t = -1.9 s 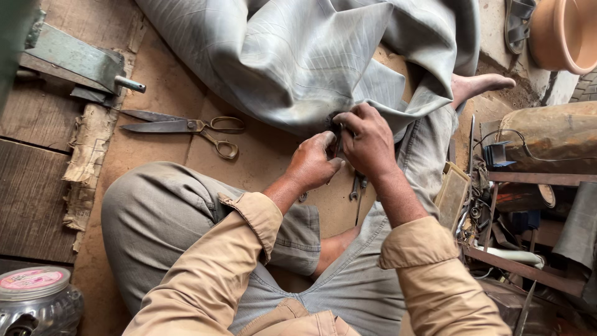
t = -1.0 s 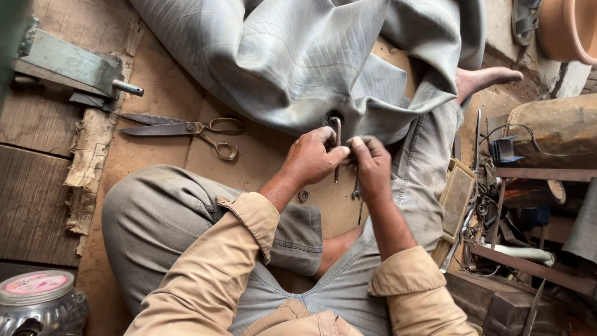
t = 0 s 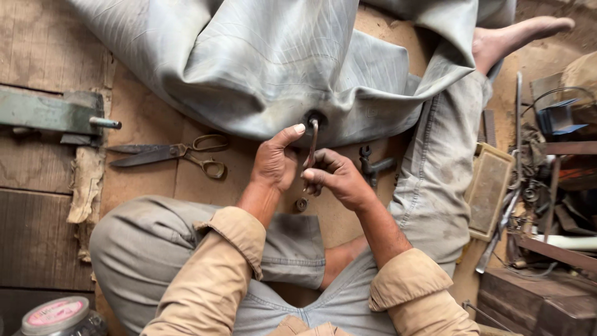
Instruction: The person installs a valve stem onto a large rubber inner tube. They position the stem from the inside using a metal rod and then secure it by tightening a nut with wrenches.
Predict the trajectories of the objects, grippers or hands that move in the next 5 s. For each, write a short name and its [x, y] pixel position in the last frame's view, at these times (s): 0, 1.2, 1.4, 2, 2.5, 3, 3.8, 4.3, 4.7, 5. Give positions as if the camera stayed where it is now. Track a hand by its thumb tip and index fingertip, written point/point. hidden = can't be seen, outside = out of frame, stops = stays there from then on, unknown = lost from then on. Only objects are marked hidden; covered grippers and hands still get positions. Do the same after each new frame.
large grey rubber inner tube: [285, 56] [285, 56] [282, 56] [256, 44] [264, 37] stops
long bent metal valve stem: [312, 154] [316, 150] [320, 152] [309, 169] [319, 164] stops
left hand: [297, 128]/[306, 127] [307, 120]/[309, 121] [305, 120]/[308, 120] [305, 121]/[314, 118] [314, 115]/[324, 121] [313, 108]/[324, 113] [311, 109]/[322, 109] [319, 109]/[327, 117] [314, 107]/[324, 108] [310, 106]/[321, 109]
right hand: [309, 172]/[306, 166] [310, 174]/[309, 168] [317, 174]/[318, 170] [307, 131]/[319, 124] [315, 118]/[324, 113] [315, 142]/[312, 131] [315, 122]/[324, 114] [323, 132]/[323, 122] [316, 145]/[321, 121] [311, 156]/[327, 125]

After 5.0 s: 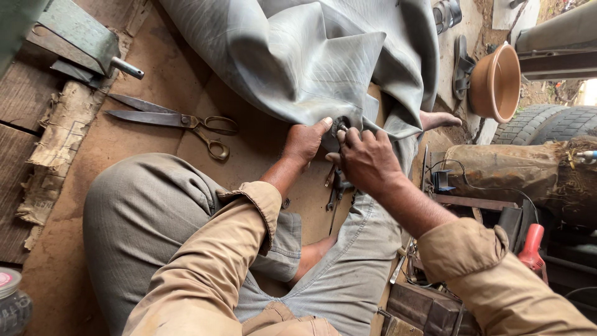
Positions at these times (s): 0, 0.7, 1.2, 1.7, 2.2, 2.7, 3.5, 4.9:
large grey rubber inner tube: [313, 58] [316, 62] [315, 66] [320, 67] [321, 65] [324, 78] [316, 94] [312, 81]
long bent metal valve stem: [334, 164] [336, 155] [337, 156] [334, 157] [325, 156] stops
round metal washer: [285, 203] [285, 203] [285, 203] [285, 203] [285, 203] [285, 203] [303, 195] [316, 190]
left hand: [329, 119]/[332, 125] [326, 119]/[329, 123] [327, 122]/[329, 126] [329, 127]/[329, 125] [329, 135]/[329, 134] [327, 141]/[329, 138] [312, 122]/[316, 122] [310, 119]/[317, 122]
right hand: [330, 156]/[346, 135] [347, 141]/[355, 131] [340, 132]/[345, 123] [342, 130]/[345, 123] [354, 134]/[361, 123] [352, 128]/[356, 123] [307, 203]/[311, 188] [322, 193]/[324, 188]

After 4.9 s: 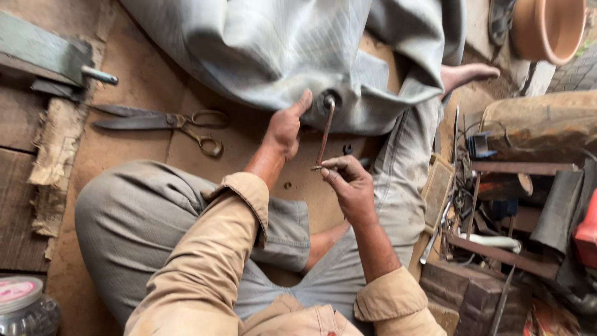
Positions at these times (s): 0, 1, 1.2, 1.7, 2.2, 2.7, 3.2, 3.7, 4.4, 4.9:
large grey rubber inner tube: [303, 49] [301, 45] [303, 45] [303, 44] [295, 45] [297, 45] [296, 58] stops
long bent metal valve stem: [326, 133] [325, 135] [325, 134] [322, 136] [312, 134] [311, 131] stops
round metal washer: [319, 168] [328, 100] [328, 101] [327, 105] [317, 105] [322, 104] [322, 104] [322, 104] [322, 104] [323, 100]
left hand: [305, 92]/[317, 94] [306, 91]/[321, 96] [305, 92]/[319, 98] [306, 93]/[318, 97] [303, 96]/[309, 102] [304, 125]/[282, 136] [304, 131]/[328, 96] [291, 117]/[299, 87] [299, 121]/[298, 94] [297, 107]/[292, 88]
right hand: [323, 171]/[325, 165] [334, 109]/[338, 92] [330, 112]/[331, 93] [327, 113]/[329, 97] [325, 115]/[327, 98] [360, 81]/[372, 64] [353, 63]/[361, 65] [383, 72]/[386, 74] [307, 102]/[313, 115] [304, 108]/[311, 116]

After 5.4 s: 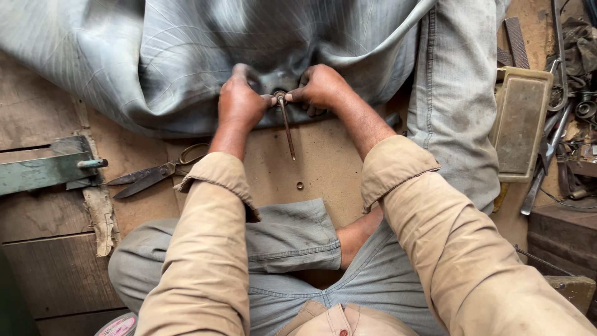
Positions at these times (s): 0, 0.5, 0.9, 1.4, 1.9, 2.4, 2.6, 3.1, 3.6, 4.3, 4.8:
large grey rubber inner tube: [252, 47] [253, 39] [250, 37] [251, 49] [254, 55] [247, 58] [250, 73] [245, 38] stops
long bent metal valve stem: [287, 128] [288, 132] [286, 128] [286, 130] [286, 130] [284, 134] [278, 138] [271, 137] [270, 138] [270, 136] [269, 132]
round metal washer: [280, 97] [281, 100] [278, 97] [277, 102] [279, 102] [277, 104] [272, 110] [262, 109] stops
small metal nut: [299, 186] [299, 186] [299, 186] [299, 186] [299, 186] [299, 186] [299, 186] [293, 181] [292, 162] [288, 150] [287, 138]
left hand: [273, 100]/[254, 79] [272, 99]/[254, 87] [270, 101]/[254, 95] [270, 94]/[268, 91] stops
right hand: [287, 98]/[301, 95] [284, 102]/[306, 95] [291, 100]/[304, 94] [286, 98]/[303, 90] [286, 97]/[302, 91] [290, 98]/[302, 94] [307, 117]/[312, 114] [293, 189]/[296, 177] [292, 165]/[296, 158] [284, 150]/[290, 138] [284, 142]/[291, 132]

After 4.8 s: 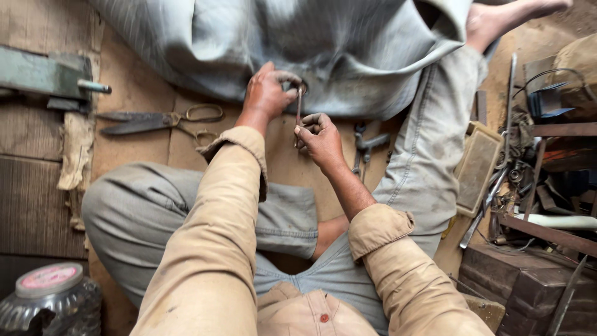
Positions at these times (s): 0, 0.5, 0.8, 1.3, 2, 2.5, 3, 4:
long bent metal valve stem: [299, 110] [299, 120] [300, 120] [303, 119] [306, 116] [305, 117] [304, 126] [305, 99]
small metal nut: [299, 127] [303, 89] [302, 92] [302, 90] [302, 86] stops
left hand: [298, 93]/[299, 82] [294, 95]/[299, 84] [293, 96]/[299, 85] [299, 94]/[299, 85] [301, 79]/[288, 80] stops
right hand: [297, 128]/[304, 122] [309, 84]/[315, 82] [309, 100]/[309, 89] [305, 98]/[307, 88] [307, 97]/[307, 84] [307, 96]/[308, 86] [304, 91]/[314, 89] [302, 91]/[309, 92]

